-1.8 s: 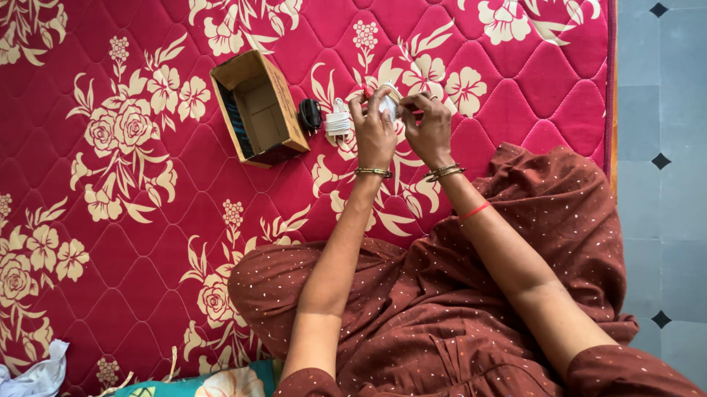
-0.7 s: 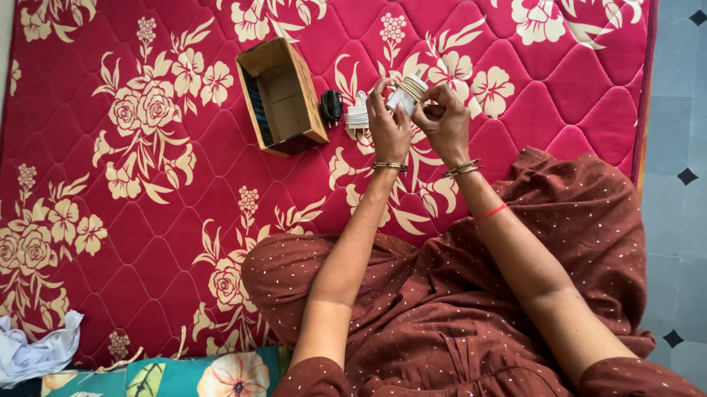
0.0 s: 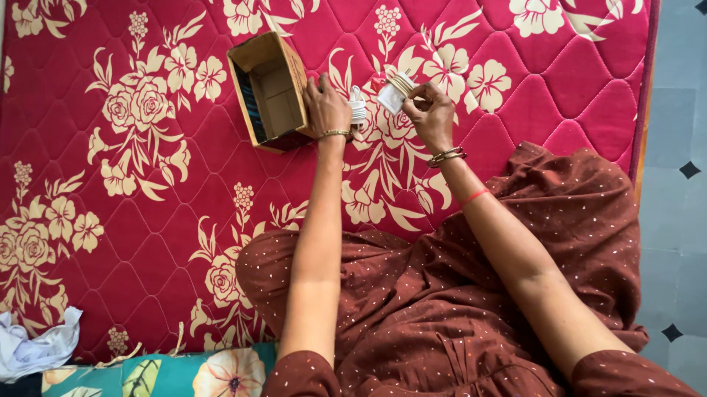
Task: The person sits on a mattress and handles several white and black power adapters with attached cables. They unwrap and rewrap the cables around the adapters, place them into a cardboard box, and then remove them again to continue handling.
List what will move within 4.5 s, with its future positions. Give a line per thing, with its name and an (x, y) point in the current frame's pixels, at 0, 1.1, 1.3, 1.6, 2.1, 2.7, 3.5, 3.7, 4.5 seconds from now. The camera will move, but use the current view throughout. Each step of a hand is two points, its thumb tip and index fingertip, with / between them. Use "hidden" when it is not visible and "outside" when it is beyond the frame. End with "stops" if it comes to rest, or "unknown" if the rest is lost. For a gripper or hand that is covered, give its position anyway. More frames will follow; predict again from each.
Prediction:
black power adapter with cable: (315, 82) (396, 107) (399, 103) (402, 105) (402, 104) (401, 104) (395, 112) stops
left hand: (336, 94)/(321, 71) (389, 116)/(376, 86) (391, 113)/(373, 89) (396, 111)/(385, 95) (392, 109)/(390, 100) (393, 104)/(390, 102) (398, 108)/(388, 105) (373, 104)/(390, 100) (388, 104)/(386, 83)
right hand: (406, 100)/(410, 98) (402, 114)/(408, 95) (405, 117)/(409, 89) (404, 122)/(410, 91) (404, 121)/(410, 89) (401, 120)/(408, 88) (403, 126)/(397, 89) (410, 114)/(398, 83) (415, 99)/(396, 93)

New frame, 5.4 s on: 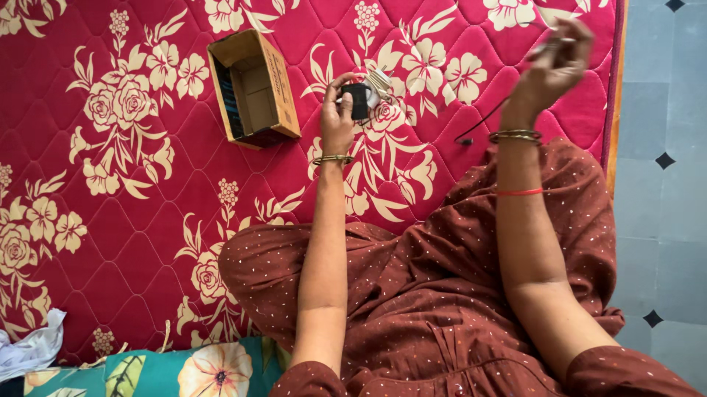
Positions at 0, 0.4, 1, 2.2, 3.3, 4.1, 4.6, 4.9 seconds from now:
black power adapter with cable: (355, 101) (345, 91) (382, 90) (388, 93) (389, 103) (365, 95) (364, 94) (376, 98)
left hand: (349, 90)/(352, 75) (332, 86)/(333, 74) (368, 93)/(372, 74) (382, 97)/(376, 78) (388, 109)/(384, 86) (356, 96)/(355, 84) (354, 92)/(354, 87) (376, 101)/(367, 90)
right hand: (557, 28)/(562, 23) (627, 47)/(649, 28) (410, 90)/(398, 70) (394, 110)/(391, 106) (421, 118)/(414, 117) (414, 127)/(414, 134) (419, 122)/(403, 117) (413, 112)/(416, 107)

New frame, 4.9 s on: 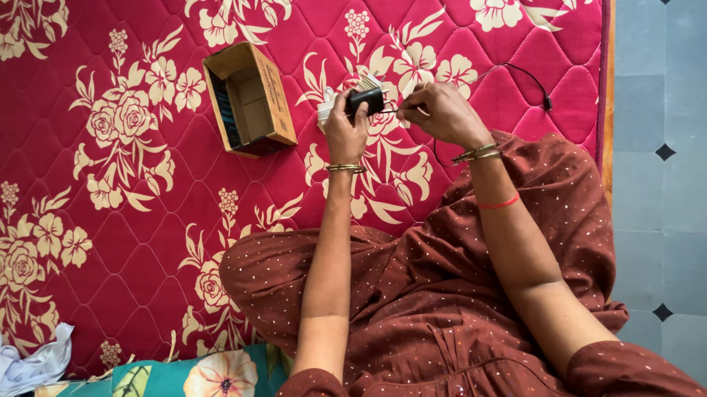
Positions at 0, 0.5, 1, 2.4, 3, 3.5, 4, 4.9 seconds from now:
black power adapter with cable: (366, 103) (388, 121) (369, 102) (362, 98) (387, 119) (377, 107) (363, 104) (381, 104)
left hand: (367, 106)/(358, 96) (388, 123)/(383, 102) (369, 103)/(361, 89) (365, 98)/(352, 85) (387, 122)/(385, 101) (374, 110)/(374, 95) (364, 108)/(350, 90) (377, 108)/(374, 94)
right hand: (402, 115)/(405, 110) (406, 103)/(408, 97) (389, 122)/(389, 126) (381, 120)/(381, 123) (394, 111)/(406, 106) (394, 100)/(390, 95) (378, 120)/(382, 121) (393, 112)/(385, 104)

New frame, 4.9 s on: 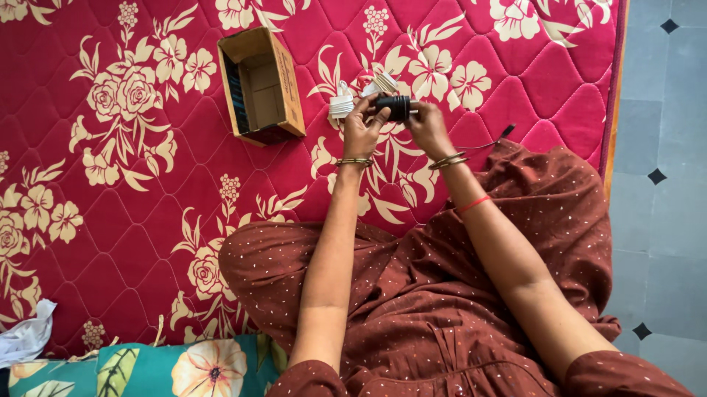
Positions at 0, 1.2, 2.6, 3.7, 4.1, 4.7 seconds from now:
left hand: (391, 111)/(388, 97) (390, 111)/(387, 93) (396, 113)/(403, 98) (378, 100)/(395, 94) (372, 97)/(386, 91) (367, 101)/(378, 93)
right hand: (404, 116)/(396, 108) (408, 112)/(402, 108) (426, 87)/(432, 75) (415, 115)/(411, 107) (405, 110)/(410, 100) (401, 106)/(396, 100)

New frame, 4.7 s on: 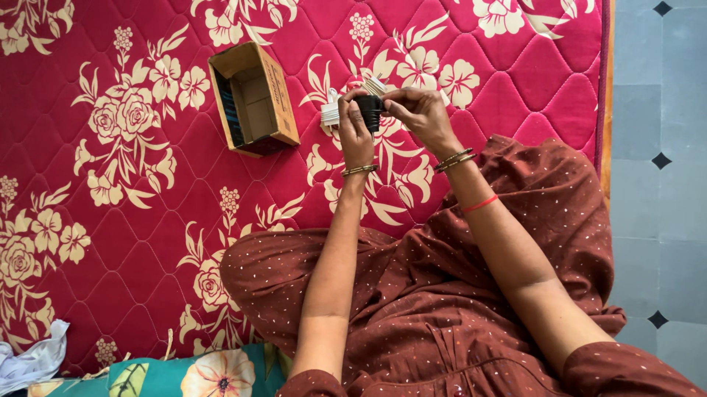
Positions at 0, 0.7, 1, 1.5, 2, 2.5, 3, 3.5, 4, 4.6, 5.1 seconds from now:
black power adapter with cable: (368, 112) (369, 115) (370, 116) (365, 106) (278, 90) (250, 108) (277, 116) (271, 115) stops
white adapter with white cable: (330, 115) (330, 115) (330, 115) (330, 115) (330, 115) (330, 115) (330, 115) (330, 115) (325, 98) (297, 83) (252, 79)
left hand: (353, 104)/(364, 95) (355, 106)/(365, 97) (356, 107)/(366, 98) (347, 101)/(358, 88) (275, 91)/(265, 73) (247, 116)/(230, 103) (257, 116)/(264, 112) (294, 89)/(303, 86) (337, 91)/(322, 81) (311, 81)/(290, 60) (260, 96)/(242, 78)
right hand: (387, 106)/(382, 101) (388, 108)/(389, 107) (390, 105)/(388, 92) (407, 80)/(390, 75) (291, 102)/(286, 82) (269, 103)/(252, 90) (292, 106)/(292, 103) (319, 79)/(310, 72) (330, 114)/(325, 91) (295, 92)/(296, 59) (262, 94)/(240, 77)

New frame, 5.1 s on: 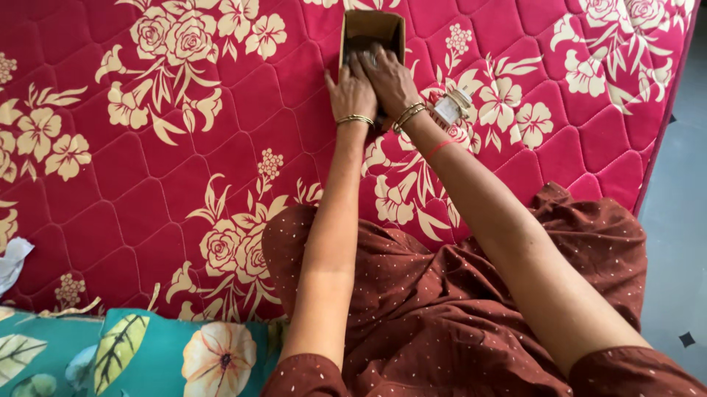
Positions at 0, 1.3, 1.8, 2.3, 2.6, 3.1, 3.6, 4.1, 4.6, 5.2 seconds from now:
white adapter with white cable: (368, 61) (379, 72) (379, 72) (379, 72) (379, 72) (379, 72) (379, 72) (379, 72) (379, 85) hidden
white adapter with beige cable: (453, 107) (463, 101) (459, 103) (387, 36) (365, 51) (363, 60) (360, 68) (358, 77) (363, 89) hidden
open cardboard box: (372, 61) (372, 61) (372, 61) (372, 61) (372, 61) (372, 61) (372, 61) (372, 61) (377, 85) (428, 94)
left hand: (363, 80)/(352, 55) (474, 111)/(466, 83) (464, 95)/(451, 78) (351, 34)/(379, 18) (333, 40)/(355, 33) (350, 39)/(358, 39) (357, 42)/(350, 45) (276, 58)/(293, 50) (334, 98)/(350, 100) (385, 114)/(373, 98)
right hand: (371, 79)/(360, 54) (474, 110)/(485, 99) (447, 109)/(471, 92) (383, 44)/outside (361, 54)/(372, 28) (362, 63)/(368, 40) (368, 74)/(363, 57) (429, 85)/(438, 69) (393, 130)/(394, 125) (430, 149)/(423, 148)

